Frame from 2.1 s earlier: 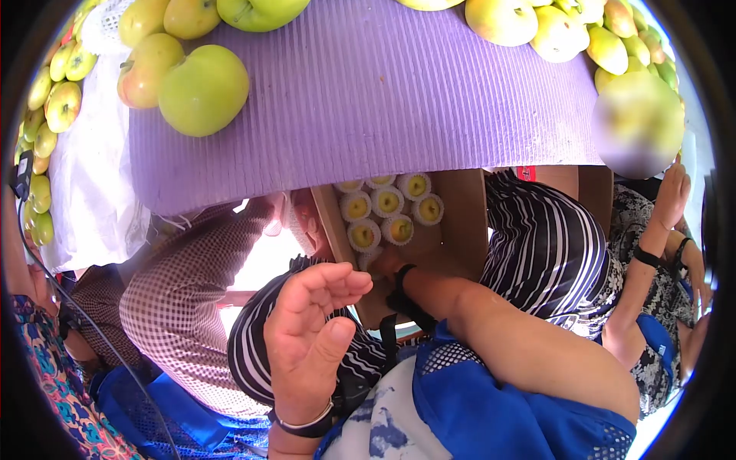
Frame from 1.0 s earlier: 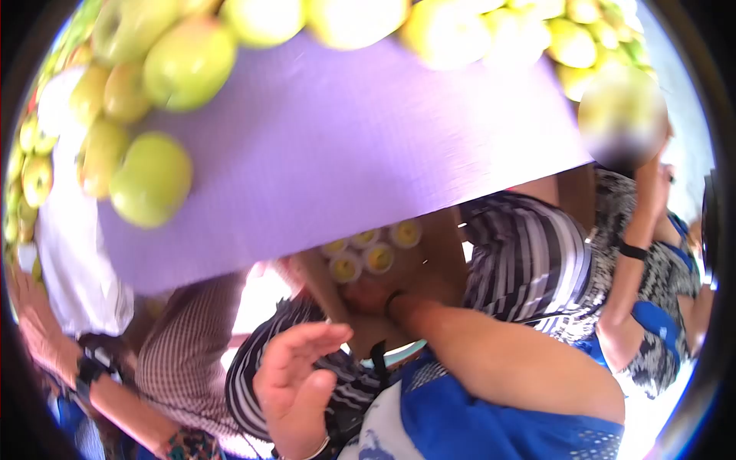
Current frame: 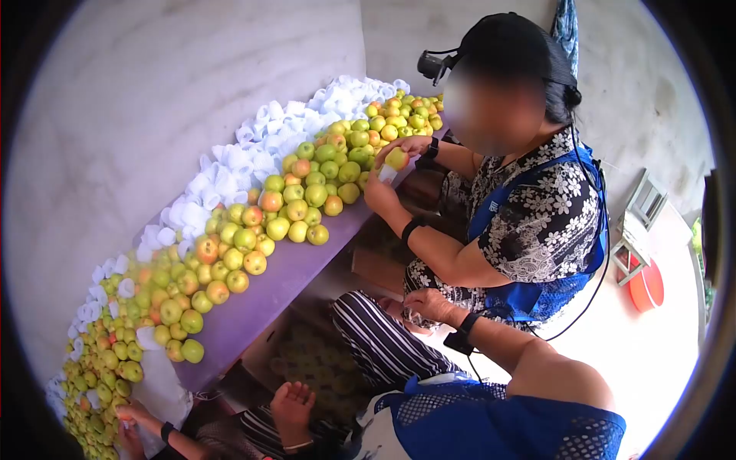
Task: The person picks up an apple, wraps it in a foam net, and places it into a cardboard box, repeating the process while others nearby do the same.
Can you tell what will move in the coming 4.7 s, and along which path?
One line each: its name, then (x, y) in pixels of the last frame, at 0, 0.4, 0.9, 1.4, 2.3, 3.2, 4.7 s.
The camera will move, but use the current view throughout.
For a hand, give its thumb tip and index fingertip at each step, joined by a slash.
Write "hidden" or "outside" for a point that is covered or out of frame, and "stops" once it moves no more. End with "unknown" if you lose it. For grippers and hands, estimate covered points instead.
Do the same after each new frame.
left hand: (283, 387)/(286, 386) (303, 400)/(310, 399) (308, 390)/(315, 389) (309, 389)/(316, 387) unknown
right hand: (405, 310)/(402, 307) (379, 318)/(376, 302) (351, 354)/(334, 316) unknown

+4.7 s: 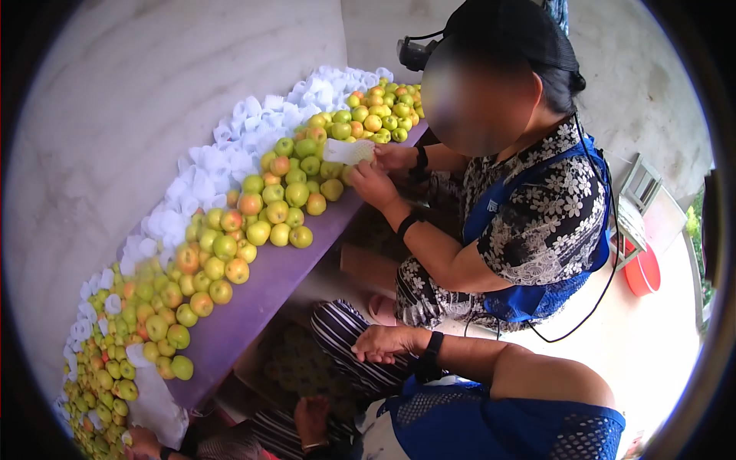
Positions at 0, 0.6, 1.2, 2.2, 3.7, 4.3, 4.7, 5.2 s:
white foam net: hidden hidden hidden (170, 223) (301, 407) (303, 395) (294, 387) (297, 397)
left hand: (300, 399)/(310, 400) (251, 437)/(251, 427) (213, 374)/(222, 375) (204, 348)/(209, 348) (300, 414)/(296, 398) (287, 403)/(296, 391) (289, 404)/(292, 387) (294, 401)/(282, 394)
right hand: (353, 348)/(363, 359) (303, 455)/(223, 402) (225, 298)/(224, 287) (181, 232)/(172, 230) (304, 398)/(302, 394) (299, 382)/(298, 380) (297, 376)/(294, 379) (296, 377)/(299, 381)

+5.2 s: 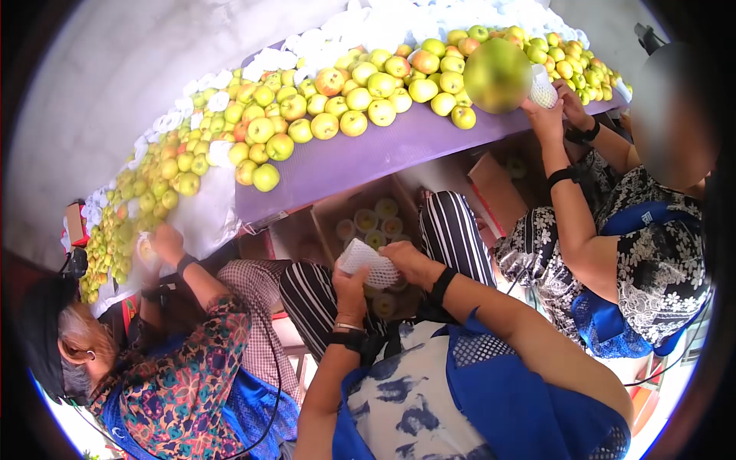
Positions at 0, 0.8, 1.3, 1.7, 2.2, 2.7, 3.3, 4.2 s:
left hand: (366, 266)/(358, 253) (359, 262)/(359, 254) (373, 265)/(377, 282) (373, 272)/(376, 298) (370, 269)/(376, 293) (357, 257)/(359, 252) (349, 258)/(354, 258) (346, 262)/(352, 260)
right hand: (380, 245)/(379, 250) (372, 298)/(366, 295) (359, 293)/(356, 286) (356, 294)/(362, 288) (358, 291)/(362, 286) (371, 273)/(370, 265) (474, 194)/(469, 196) (368, 89)/(399, 94)

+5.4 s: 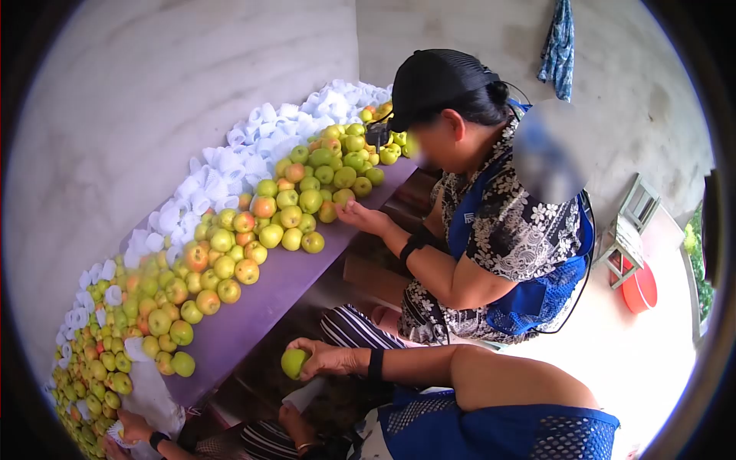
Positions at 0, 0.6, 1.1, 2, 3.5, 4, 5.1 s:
green apple: (294, 363) (367, 292) (414, 159) (425, 150) (292, 375) (291, 371) (294, 391)
white foam net: (304, 396) (309, 398) (308, 396) (305, 394) (286, 399) stops
left hand: (294, 403)/(294, 399) (296, 405)/(298, 400) (291, 401)/(298, 402) (286, 397)/(293, 400) (283, 394)/(285, 396) (291, 383)/(292, 382) (292, 396)/(289, 400)
right hand: (301, 373)/(284, 351) (380, 307)/(371, 251) (405, 167)/(466, 144) (415, 152)/(459, 134) (292, 373)/(286, 369) (294, 375)/(283, 366) (296, 389)/(290, 391)

